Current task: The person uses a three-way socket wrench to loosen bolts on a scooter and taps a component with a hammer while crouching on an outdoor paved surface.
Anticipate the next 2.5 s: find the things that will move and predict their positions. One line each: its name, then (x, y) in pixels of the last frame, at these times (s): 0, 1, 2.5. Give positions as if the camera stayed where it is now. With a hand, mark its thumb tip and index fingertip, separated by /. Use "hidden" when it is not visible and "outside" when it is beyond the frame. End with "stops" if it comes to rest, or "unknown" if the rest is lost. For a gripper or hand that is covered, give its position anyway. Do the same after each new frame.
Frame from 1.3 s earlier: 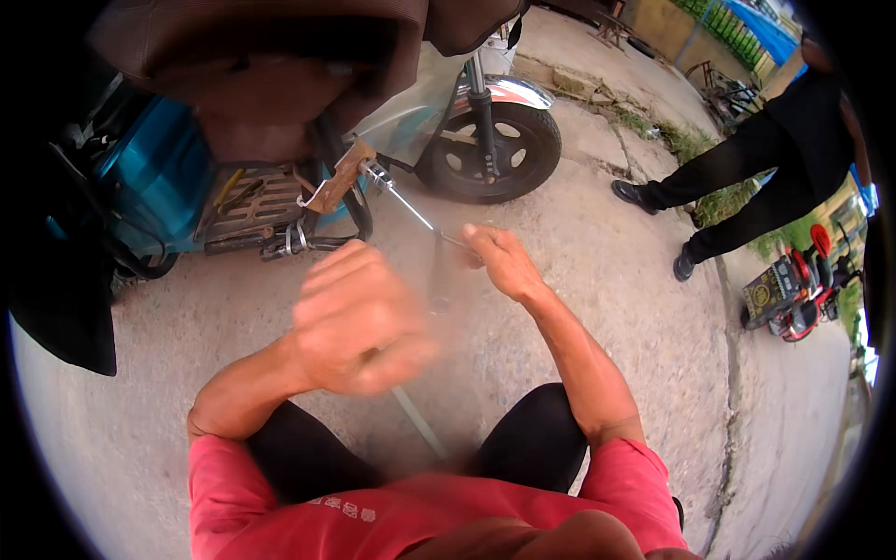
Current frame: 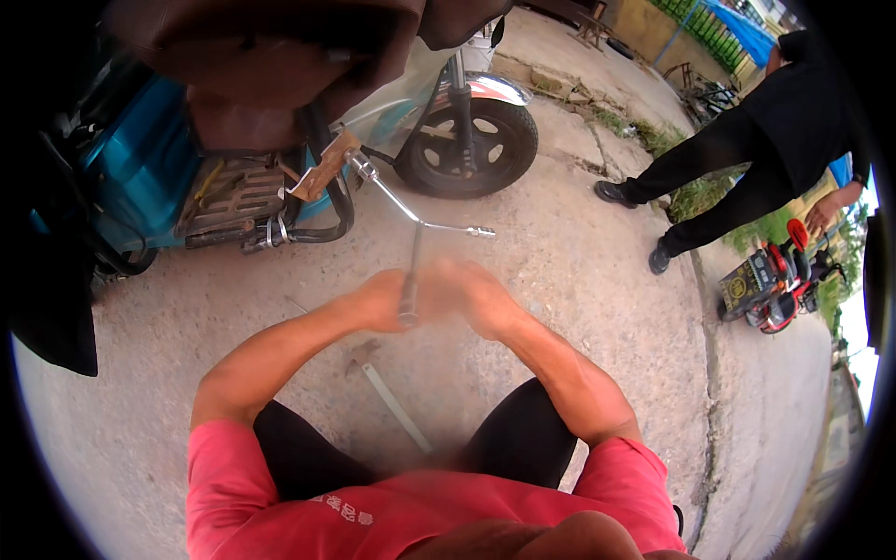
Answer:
left hand: (423, 314)/(427, 301) (398, 327)/(396, 322) (406, 166)/(435, 189)
right hand: (441, 260)/(415, 280) (416, 209)/(402, 179) (422, 225)/(407, 189)

